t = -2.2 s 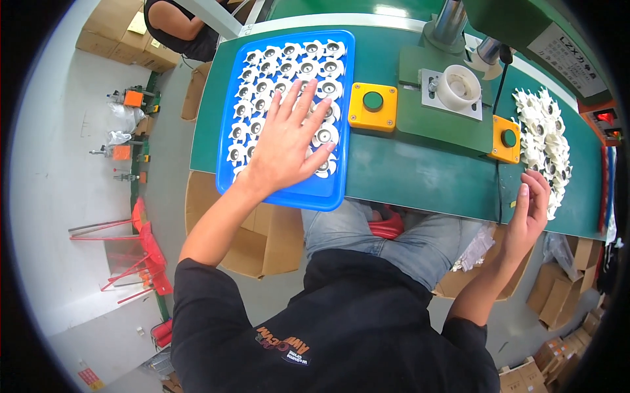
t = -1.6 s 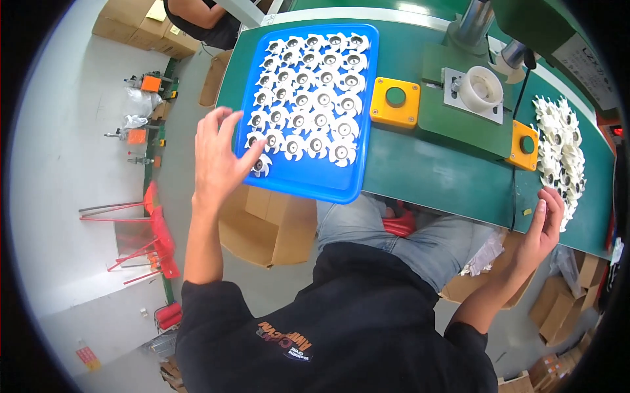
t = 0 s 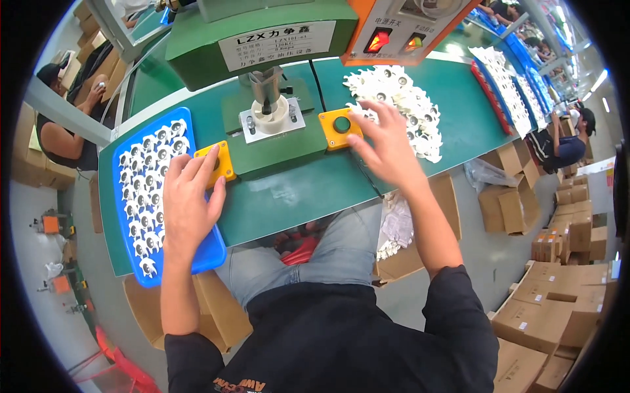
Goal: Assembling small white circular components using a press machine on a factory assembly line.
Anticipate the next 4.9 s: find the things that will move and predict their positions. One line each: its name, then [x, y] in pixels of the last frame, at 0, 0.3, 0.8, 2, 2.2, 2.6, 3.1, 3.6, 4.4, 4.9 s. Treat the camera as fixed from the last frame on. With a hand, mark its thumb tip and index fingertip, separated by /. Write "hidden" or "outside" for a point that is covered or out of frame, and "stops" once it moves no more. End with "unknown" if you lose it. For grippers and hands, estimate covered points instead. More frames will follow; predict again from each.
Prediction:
white plastic impeller: [269, 108] [269, 108] [266, 110] [158, 263] [160, 263] hidden hidden hidden hidden [158, 262]
white plastic impeller: hidden [386, 96] [374, 83] [259, 96] [259, 96] [259, 96] [259, 96] [259, 96] [242, 109] [164, 252]
white plastic impeller: hidden hidden hidden hidden hidden hidden hidden [407, 104] [280, 89] [253, 108]
left hand: [217, 180]/[215, 148] [217, 178]/[212, 148] [263, 114]/[242, 86] [171, 268]/[153, 260] [170, 265]/[151, 257] [195, 234]/[182, 212] [226, 194]/[218, 156] [224, 178]/[216, 147] [248, 117]/[228, 95] [170, 261]/[159, 239]
right hand: [352, 134]/[360, 113] [384, 106]/[386, 92] [373, 93]/[378, 74] [309, 86]/[301, 67] [325, 88]/[316, 73] [339, 122]/[346, 105] [337, 145]/[345, 122] [413, 98]/[414, 97] [297, 73]/[292, 79] [323, 74]/[308, 73]

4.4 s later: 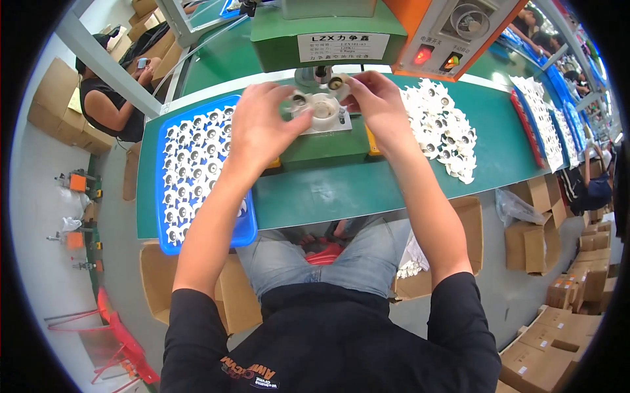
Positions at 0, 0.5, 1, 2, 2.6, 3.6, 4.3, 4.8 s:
white plastic impeller: [298, 101] [196, 220] [202, 228] hidden hidden hidden [203, 229] [203, 229]
white plastic impeller: [338, 85] [314, 97] [314, 97] [314, 97] [314, 97] [299, 103] [221, 225] [221, 226]
white plastic impeller: hidden hidden hidden hidden [444, 124] [448, 134] [431, 117] [318, 82]
left hand: [301, 111]/[285, 89] [199, 231]/[194, 208] [204, 239]/[197, 221] [268, 167]/[267, 136] [305, 119]/[296, 89] [303, 119]/[284, 96] [226, 240]/[216, 216] [224, 235]/[214, 218]
right hand: [349, 79]/[344, 84] [373, 83]/[359, 81] [399, 95]/[389, 95] [399, 135]/[409, 123] [430, 122]/[444, 121] [440, 145]/[445, 130] [427, 123]/[432, 107] [323, 97]/[333, 76]

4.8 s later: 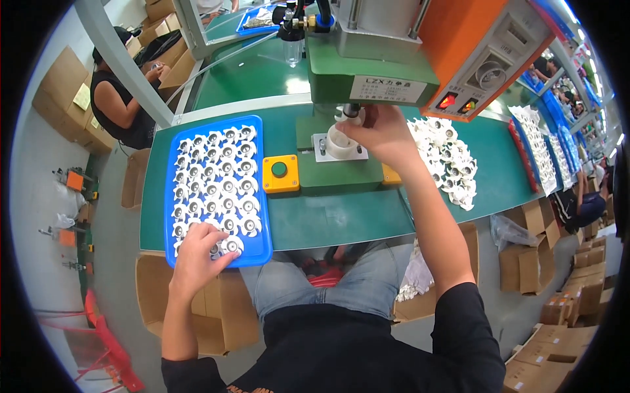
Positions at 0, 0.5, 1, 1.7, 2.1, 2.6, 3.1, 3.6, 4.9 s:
white plastic impeller: [349, 117] [346, 121] [346, 121] [346, 121] [343, 119] [271, 229] [256, 244] hidden hidden
empty open cardboard box: [205, 305] [205, 305] [205, 305] [205, 305] [205, 305] [196, 301] [192, 301] [185, 293] hidden
left hand: [232, 256]/[224, 239] [286, 198]/[286, 169] [283, 200]/[281, 173] [197, 258]/[190, 244] [186, 299]/[177, 289] [237, 322]/[218, 318] [232, 308]/[230, 312] [226, 305]/[218, 308] [226, 270]/[213, 265]
right hand: [340, 127]/[349, 107] [388, 171]/[399, 150] [391, 181]/[400, 167] [359, 164]/[374, 135] [339, 129]/[360, 115] [281, 239]/[281, 211] [314, 253]/[315, 237] [404, 288]/[406, 289] [385, 271]/[388, 276]

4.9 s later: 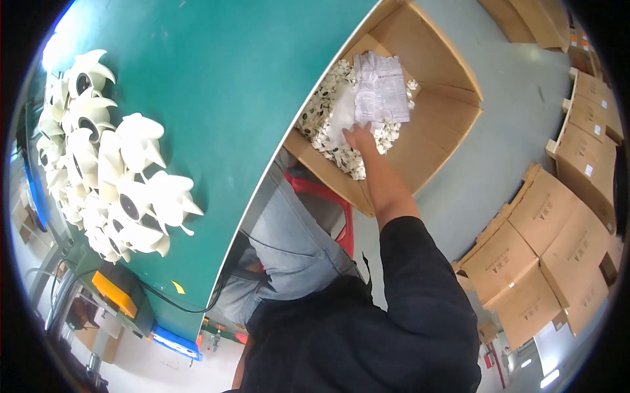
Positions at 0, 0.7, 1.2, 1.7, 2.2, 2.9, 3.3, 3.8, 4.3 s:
newspaper sheet: [380, 88] [374, 91] [378, 89] [390, 137] [410, 343] [427, 343] [393, 387] outside [239, 350]
empty open cardboard box: hidden hidden hidden [236, 315] [243, 344] stops
left hand: [231, 278]/[224, 282] [231, 286]/[223, 288] [234, 293]/[225, 294] [236, 279]/[227, 277] [242, 306]/[228, 294] [408, 353]/[439, 350] outside outside outside/[199, 391]
right hand: [344, 128]/[357, 124] [336, 126]/[349, 123] [341, 122]/[352, 120] [363, 184]/[366, 175] outside outside unknown

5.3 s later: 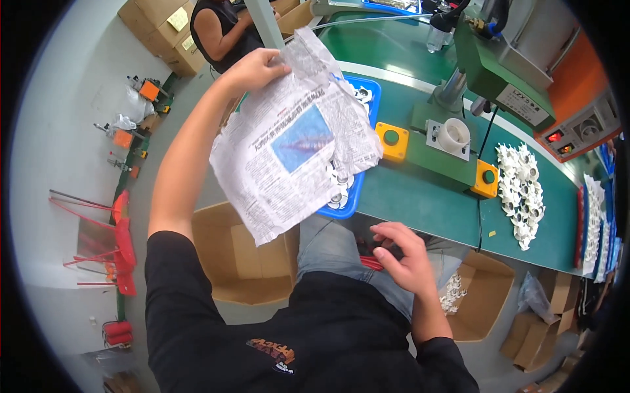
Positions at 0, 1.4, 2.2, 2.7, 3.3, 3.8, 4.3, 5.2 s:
newspaper sheet: [293, 142] [280, 110] [243, 131] [301, 106] [311, 135] [316, 140] [322, 135] [320, 134]
left hand: [290, 71]/[285, 68] [267, 45]/[267, 41] [201, 84]/[203, 78] [153, 34]/[172, 3] [290, 65]/[280, 60] [348, 95]/[347, 83] [359, 114]/[357, 98] [355, 108]/[355, 97]
right hand: [373, 250]/[374, 229] [311, 225]/[310, 230] [268, 254]/[267, 222] [319, 244]/[328, 210] [341, 221]/[343, 204] [340, 209]/[355, 180] [339, 212]/[363, 182] [333, 225]/[350, 197]

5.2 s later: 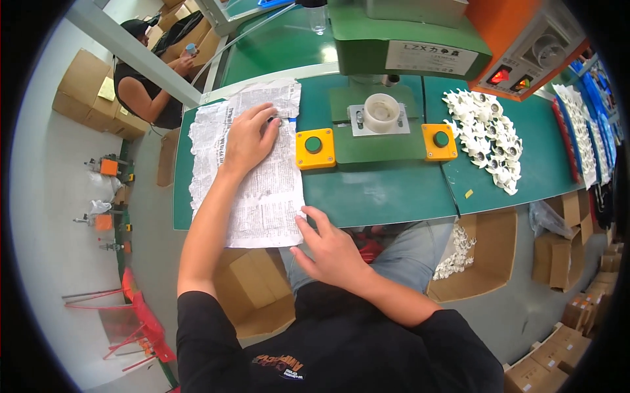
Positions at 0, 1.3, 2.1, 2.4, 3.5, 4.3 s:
white plastic impeller: hidden hidden hidden hidden [388, 86] [354, 72]
left hand: [277, 123]/[274, 112] [278, 128]/[277, 116] [276, 119]/[255, 95] [264, 130]/[248, 90] [313, 183]/[315, 155] [309, 172]/[319, 147]
right hand: [296, 250]/[301, 218] [297, 251]/[303, 216] [300, 252]/[305, 215] [381, 241]/[389, 222] [404, 79]/[397, 83] [428, 166]/[441, 142]

